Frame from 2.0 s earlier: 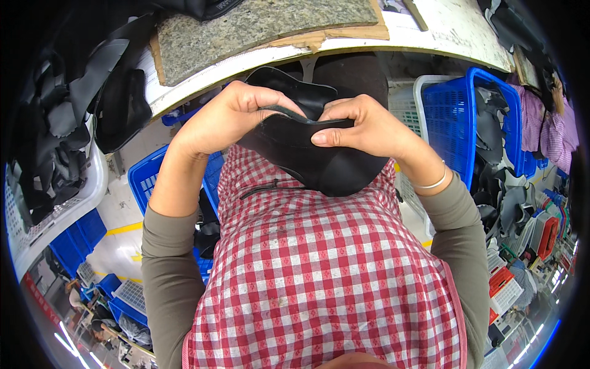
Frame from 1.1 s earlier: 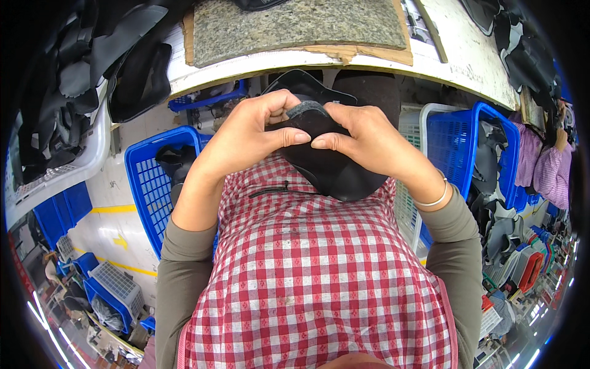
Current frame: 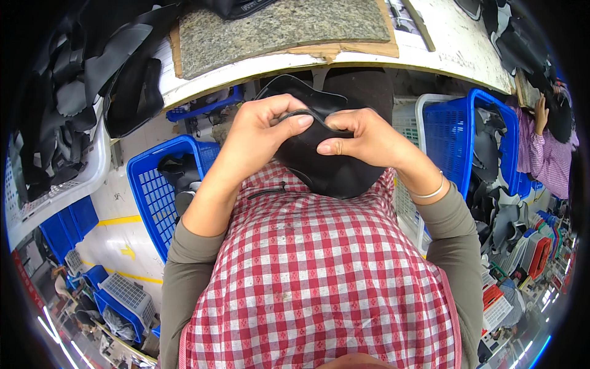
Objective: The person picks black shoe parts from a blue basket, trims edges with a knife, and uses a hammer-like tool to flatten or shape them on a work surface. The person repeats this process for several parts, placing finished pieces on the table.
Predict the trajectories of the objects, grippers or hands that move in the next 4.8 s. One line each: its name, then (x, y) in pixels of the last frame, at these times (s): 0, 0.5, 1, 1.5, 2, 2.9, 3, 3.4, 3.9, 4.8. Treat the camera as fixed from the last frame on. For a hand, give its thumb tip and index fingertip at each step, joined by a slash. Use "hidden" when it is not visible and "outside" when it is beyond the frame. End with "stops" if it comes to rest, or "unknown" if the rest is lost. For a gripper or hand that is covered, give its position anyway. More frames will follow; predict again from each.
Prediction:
wooden-handled metal hammer: (416, 18) (416, 18) (402, 2) outside outside outside outside (396, 18) (370, 22) (377, 13)
black leather shoe upper: (315, 146) (307, 148) outside outside outside outside outside outside outside (309, 11)
left hand: (310, 119)/(308, 120) (276, 116)/(273, 98) outside outside outside unknown
right hand: (315, 152)/(327, 142) (318, 186)/(318, 172) (415, 20)/(413, 8) (466, 25)/(455, 30) (381, 19)/(396, 21) (459, 22)/(450, 32) (453, 25)/(450, 31) (406, 42)/(414, 56) (380, 45)/(391, 53) (394, 42)/(406, 50)

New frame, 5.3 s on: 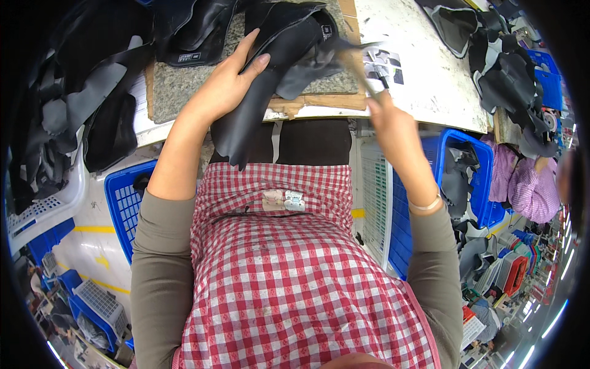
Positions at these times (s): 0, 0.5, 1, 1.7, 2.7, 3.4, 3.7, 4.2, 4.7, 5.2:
wooden-handled metal hammer: (358, 72) (367, 67) (375, 133) (430, 74) (310, 50) (306, 10) (299, 35) (299, 40) (310, 74) (308, 83)
black leather shoe upper: (277, 66) (276, 68) (213, 158) hidden hidden hidden hidden hidden hidden hidden
black leather shoe upper with label: (194, 30) (194, 30) (194, 30) outside (265, 10) (251, 4) (250, 2) outside (187, 57) (158, 23)
left hand: (268, 58)/(252, 31) (273, 63)/(256, 32) (178, 189)/(173, 144) outside (250, 16)/(277, 0) outside outside outside (238, 17)/outside unknown
right hand: (367, 98)/(379, 101) (363, 103)/(375, 106) (372, 169)/(367, 174) (417, 103)/(410, 110) (323, 71)/(340, 73) (314, 33)/(333, 37) (315, 58)/(334, 60) (325, 71)/(341, 74) (329, 102)/(342, 105) (329, 119)/(339, 123)

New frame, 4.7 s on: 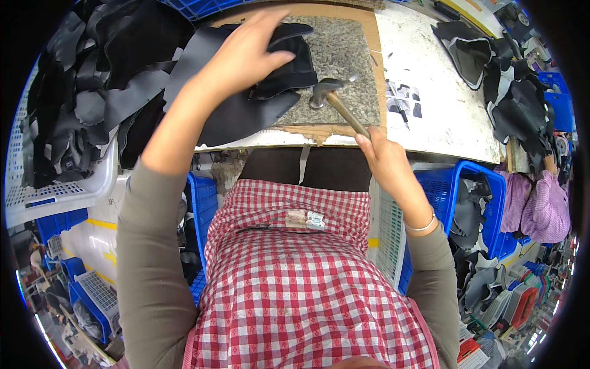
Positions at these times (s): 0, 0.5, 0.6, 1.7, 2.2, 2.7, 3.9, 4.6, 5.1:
wooden-handled metal hammer: (342, 109) (340, 117) (342, 116) (322, 101) (337, 132) (339, 132) (336, 86) (323, 84) (362, 67)
black leather shoe upper with label: (247, 83) (227, 45) (234, 36) (276, 66) (141, 238) hidden hidden hidden hidden
black leather shoe upper: hidden hidden hidden (142, 46) (142, 46) (160, 31) (288, 69) (288, 73) (280, 56)
left hand: (283, 50)/(289, 10) outside outside (260, 81)/(261, 39) (135, 239)/(116, 217) (142, 20)/outside (273, 78)/(263, 56) (276, 77)/(264, 59) (317, 14)/outside
right hand: (358, 135)/(369, 139) (357, 151)/(365, 155) (359, 151)/(367, 155) (337, 121)/(347, 114) (352, 160)/(360, 160) (349, 159)/(358, 160) (348, 110)/(363, 112) (335, 117)/(352, 116) (376, 111)/(389, 114)

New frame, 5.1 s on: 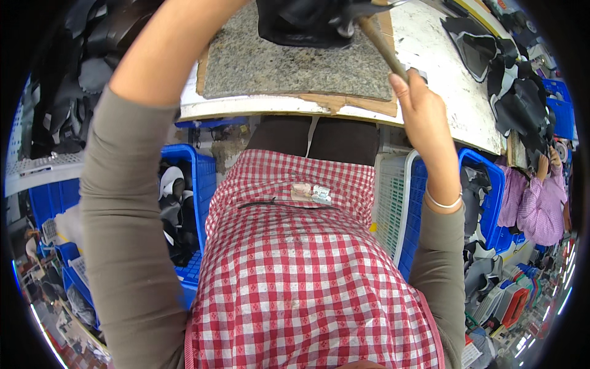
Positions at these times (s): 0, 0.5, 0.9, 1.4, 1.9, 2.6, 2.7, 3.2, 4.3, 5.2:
wooden-handled metal hammer: (379, 42) (365, 40) (342, 55) (382, 82) (320, 97) (328, 60) (329, 40) (333, 55) (330, 77) (323, 58)
black leather shoe upper: (304, 20) (328, 32) (329, 27) (255, 47) hidden hidden hidden hidden hidden hidden
black leather shoe upper: (149, 98) (149, 98) (149, 98) (149, 98) (149, 98) (294, 33) (296, 38) (284, 22) (274, 33) (271, 38)
left hand: outside (319, 7)/outside (322, 1)/outside (177, 59)/(191, 25) (140, 127)/(122, 105) (263, 26)/(277, 10) (264, 20)/(274, 8) (261, 27)/(244, 3) (283, 15)/outside (263, 50)/(256, 14)
right hand: (391, 83)/(402, 88) (373, 73)/(385, 80) (360, 72)/(376, 70) (384, 106)/(383, 106) (340, 121)/(351, 134) (348, 83)/(362, 82) (340, 73)/(355, 73) (344, 74)/(359, 73) (341, 102)/(354, 100) (335, 83)/(348, 76)

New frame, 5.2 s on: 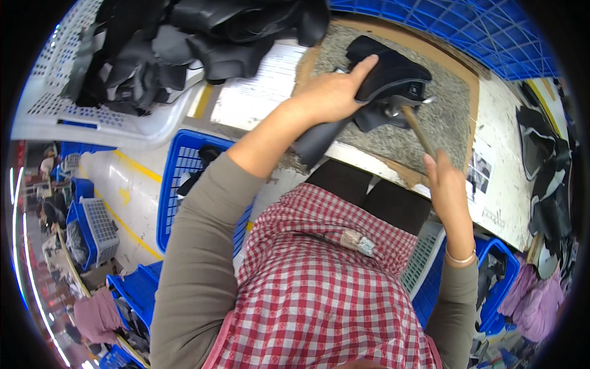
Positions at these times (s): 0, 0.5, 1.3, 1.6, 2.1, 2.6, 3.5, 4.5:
wooden-handled metal hammer: (416, 127) (425, 150) (432, 146) (413, 145) (392, 114) (394, 123) (450, 123) (426, 138)
black leather shoe upper: (378, 90) (184, 217) hidden hidden hidden hidden hidden hidden
black leather shoe upper: (235, 17) (235, 17) (258, 12) (401, 80) (397, 80) (392, 82) (363, 91) (389, 107)
left hand: (366, 98)/(370, 57) (180, 185)/(173, 144) (190, 24)/outside (342, 88)/(390, 83) (382, 57)/(394, 46) (383, 58)/(395, 49) (416, 6)/outside (365, 120)/(414, 84)
right hand: (419, 157)/(430, 153) (432, 183)/(434, 184) (431, 180)/(435, 173) (415, 172)/(425, 176) (403, 137)/(419, 140) (404, 150)/(418, 150) (452, 181)/(459, 172) (427, 160)/(434, 167)

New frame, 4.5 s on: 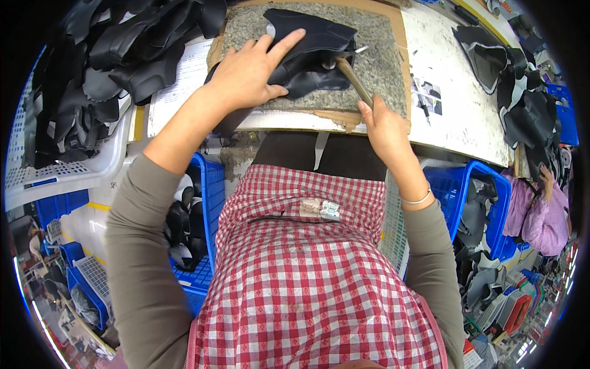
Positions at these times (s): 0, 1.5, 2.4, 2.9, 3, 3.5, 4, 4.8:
wooden-handled metal hammer: (352, 78) (319, 100) (346, 92) (321, 84) (317, 76) (343, 75) (369, 84) (337, 81)
black leather shoe upper: (138, 35) (136, 34) (321, 55) (318, 49) (314, 45) (311, 42) (207, 58) (290, 45)
left hand: (280, 82)/(312, 28) (123, 72)/(128, 44) (269, 54)/(303, 31) (273, 34)/(283, 26) (271, 35)/(286, 21) (265, 38)/(265, 15) outside (271, 38)/(296, 10)
right hand: (359, 99)/(373, 104) (339, 129)/(351, 129) (362, 124)/(378, 126) (334, 102)/(354, 102) (341, 102)/(360, 103) (354, 98)/(369, 98) (385, 138)/(389, 123) (348, 107)/(365, 109)

